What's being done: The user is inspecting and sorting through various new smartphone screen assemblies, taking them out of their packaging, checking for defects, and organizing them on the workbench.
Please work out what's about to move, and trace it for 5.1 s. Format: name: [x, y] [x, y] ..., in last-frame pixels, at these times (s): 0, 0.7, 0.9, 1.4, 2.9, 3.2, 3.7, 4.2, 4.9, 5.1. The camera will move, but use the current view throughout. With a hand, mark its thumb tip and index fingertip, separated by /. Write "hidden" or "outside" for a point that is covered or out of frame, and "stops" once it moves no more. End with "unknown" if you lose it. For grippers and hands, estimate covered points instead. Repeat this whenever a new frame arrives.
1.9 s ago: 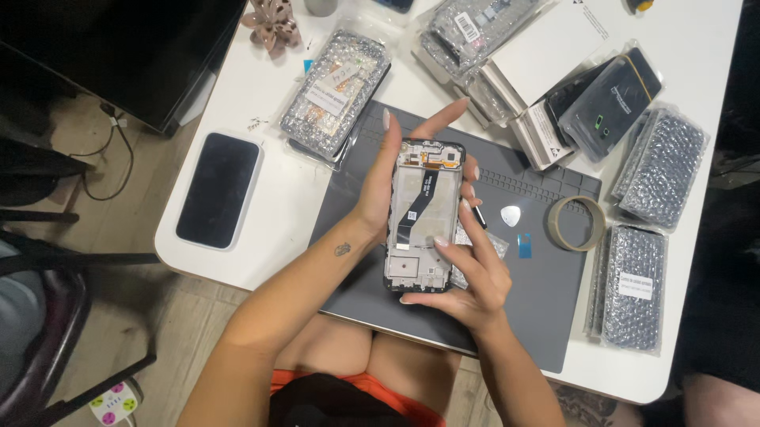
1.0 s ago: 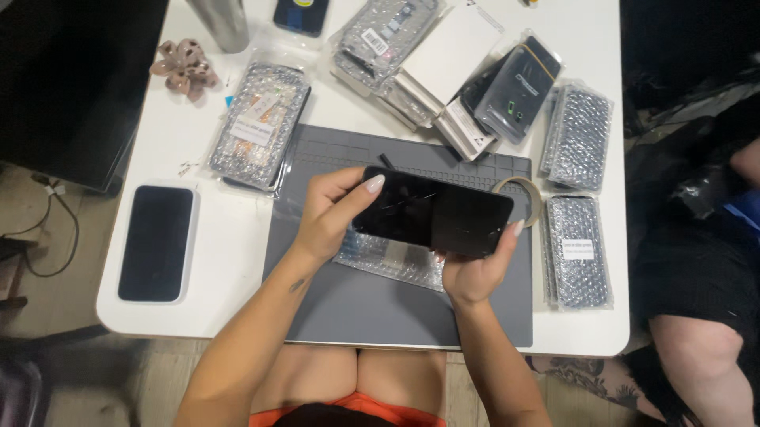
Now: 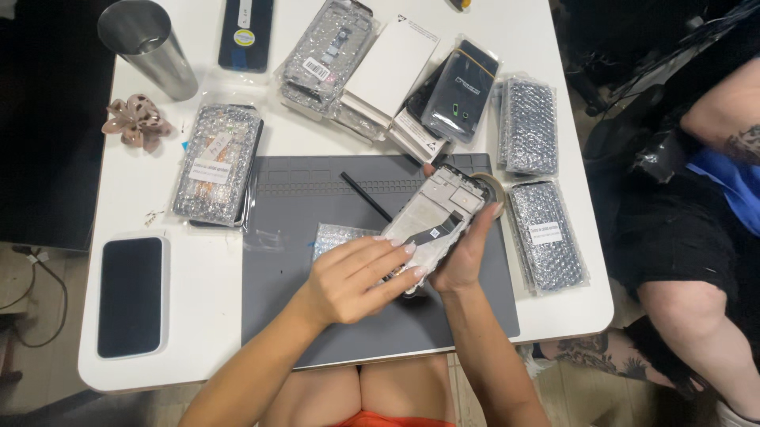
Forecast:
phone screen assembly with metal frame and flex cable: [430, 225] [421, 250] [432, 269] [383, 245] [369, 260] [397, 291] [413, 307] [414, 308] [421, 321] [422, 323]
left hand: [398, 290]/[423, 275] [383, 221]/[391, 162] [384, 224]/[377, 128] [340, 139]/[433, 134] [319, 159]/[431, 158] [334, 199]/[460, 191] [345, 234]/[477, 216] [345, 230]/[473, 216] [354, 256]/[486, 240] [353, 257]/[485, 240]
right hand: [497, 205]/[436, 169] [436, 188]/[415, 186] [459, 197]/[417, 179] [413, 192]/[375, 169] [387, 263]/[352, 252] [408, 294]/[372, 284] [424, 314]/[392, 301] [425, 317]/[396, 296] [434, 323]/[411, 290] [434, 326]/[410, 296]

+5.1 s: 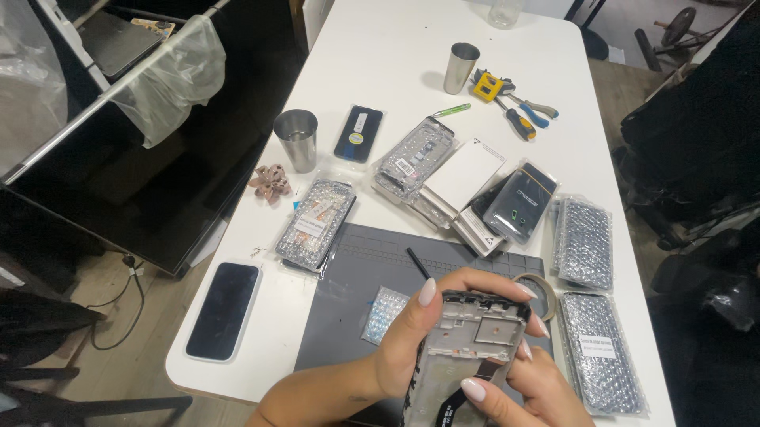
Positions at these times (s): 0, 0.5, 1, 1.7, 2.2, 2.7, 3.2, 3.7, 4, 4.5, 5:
phone screen assembly with metal frame and flex cable: [464, 366] [466, 365] [469, 367] [466, 368] [454, 360] [456, 365] [453, 358] [456, 366] [460, 368] [470, 370] [481, 375]
left hand: [431, 284]/[521, 301] [429, 286]/[522, 303] [431, 281]/[522, 303] [434, 281]/[528, 307] [443, 270]/[529, 304] [462, 272]/[535, 318] [451, 266]/[525, 302] [464, 269]/[532, 307] [473, 278]/[538, 311] [480, 284]/[545, 315] [486, 287]/[550, 320]
right hand: [472, 385]/[453, 356] [475, 385]/[459, 357] [475, 388]/[460, 361] [471, 395]/[465, 361] [457, 397]/[480, 385] [503, 397]/[538, 377] outside/[467, 377] outside/[477, 364] outside/[477, 362] outside/[483, 367] outside/[476, 372]

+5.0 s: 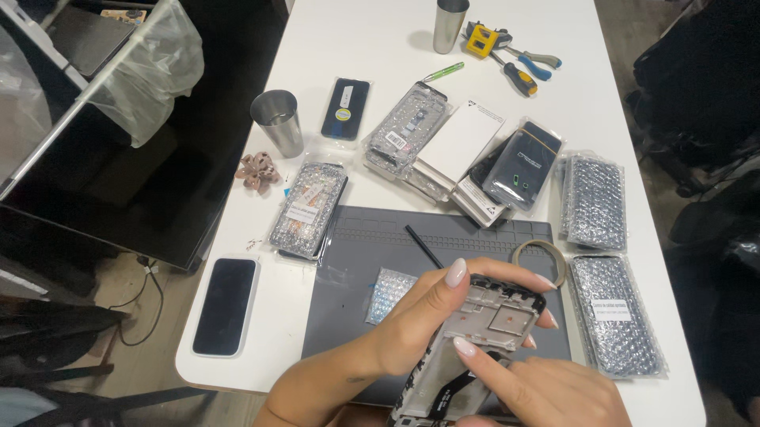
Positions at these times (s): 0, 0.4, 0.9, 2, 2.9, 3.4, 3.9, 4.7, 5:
phone screen assembly with metal frame and flex cable: [467, 353] [476, 355] [474, 351] [472, 339] [475, 318] [463, 305] [438, 271] [432, 272] [429, 270]
left hand: [465, 261]/[542, 289] [472, 263]/[552, 301] [469, 260]/[551, 301] [468, 248]/[534, 262] [451, 230]/[516, 247] [430, 214]/[503, 231] [385, 195]/[456, 189] [380, 191]/[458, 200] [375, 189]/[459, 203]
right hand: [465, 411]/[471, 346] [483, 416]/[482, 346] [490, 399]/[484, 338] [515, 285]/[525, 302] [506, 255]/[515, 264] [514, 245]/[515, 236] [478, 268]/[498, 211] [465, 285]/[481, 312] [465, 299]/[485, 326]

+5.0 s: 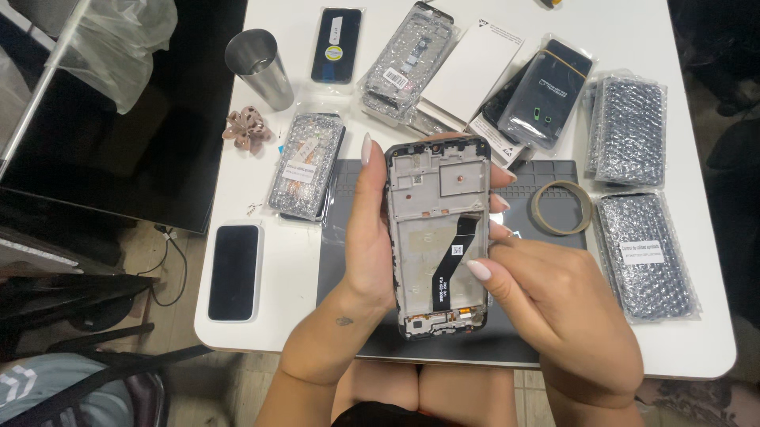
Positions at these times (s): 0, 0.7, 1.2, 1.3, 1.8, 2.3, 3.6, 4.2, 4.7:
phone screen assembly with metal frame and flex cable: [439, 237] [424, 230] [415, 234] [415, 235] [429, 235] [459, 259] [489, 179] [483, 219] [482, 225]
left hand: [370, 145]/[473, 155] [345, 142]/[472, 167] [337, 164]/[426, 142] [337, 164]/[426, 142] [329, 201]/[414, 138] [413, 217]/[454, 188] [382, 162]/[394, 195] [400, 189]/[405, 218] [400, 192]/[405, 221]
right hand: [483, 266]/[507, 293] [473, 290]/[501, 308] [475, 285]/[501, 304] [476, 287]/[505, 306] [506, 259]/[508, 277] [533, 236]/[522, 249] [486, 225]/[482, 229] [499, 262]/[524, 272] [510, 257]/[527, 279]

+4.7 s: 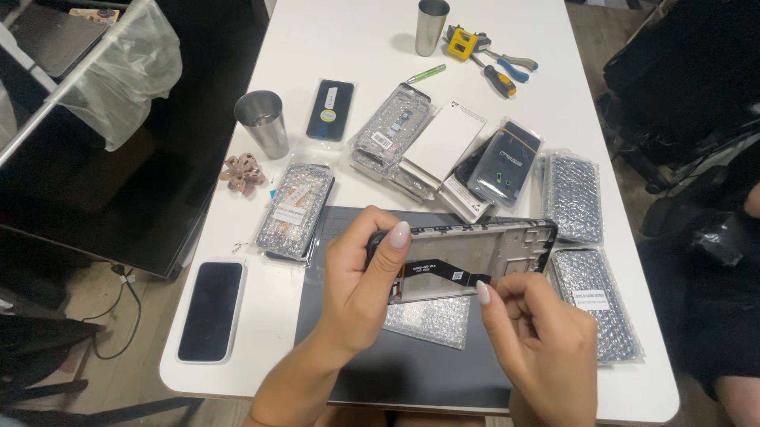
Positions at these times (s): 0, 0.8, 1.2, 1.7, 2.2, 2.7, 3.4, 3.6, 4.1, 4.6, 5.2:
phone screen assembly with metal frame and flex cable: [463, 261] [469, 253] [496, 259] [495, 236] [494, 238] [477, 232] [508, 247] [498, 240] [485, 257] [481, 280] [483, 328]
left hand: [402, 229]/[401, 255] [407, 228]/[407, 246] [423, 222]/[421, 247] [430, 215]/[428, 235] [410, 216]/[414, 238] [382, 228]/[395, 242] [464, 262]/[414, 268] [465, 286]/[427, 277] [481, 329]/[471, 298] [474, 347]/[455, 324] [486, 405]/[468, 371]
right hand: [485, 291]/[499, 311] [469, 313]/[473, 325] [452, 319]/[461, 331] [397, 337]/[407, 346] [456, 309]/[442, 334] [510, 264]/[477, 303] [459, 276]/[469, 263] [480, 269]/[487, 291] [473, 283]/[482, 303] [538, 257]/[471, 237] [531, 295]/[483, 276]

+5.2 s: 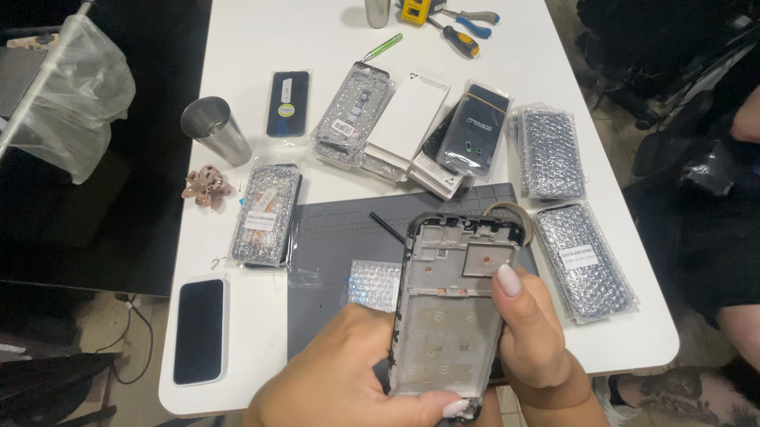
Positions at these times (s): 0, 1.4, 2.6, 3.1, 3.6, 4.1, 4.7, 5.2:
phone screen assembly with metal frame and flex cable: [452, 314] [456, 316] [397, 257] [394, 271] [398, 282] [391, 275] [393, 284] [394, 284]
left hand: [456, 399]/[439, 363] [459, 420]/[409, 384] [435, 291]/[422, 267] [440, 288]/[431, 267] [446, 316]/[441, 282] [435, 313]/[427, 274] [449, 305]/[442, 295] [447, 301]/[439, 299]
right hand: [500, 271]/[453, 257] [486, 266]/[434, 283] [434, 263]/[410, 245] [444, 234]/[397, 240] [442, 238]/[400, 250] [444, 239]/[440, 288] [454, 235]/[453, 291] [446, 233]/[412, 260]

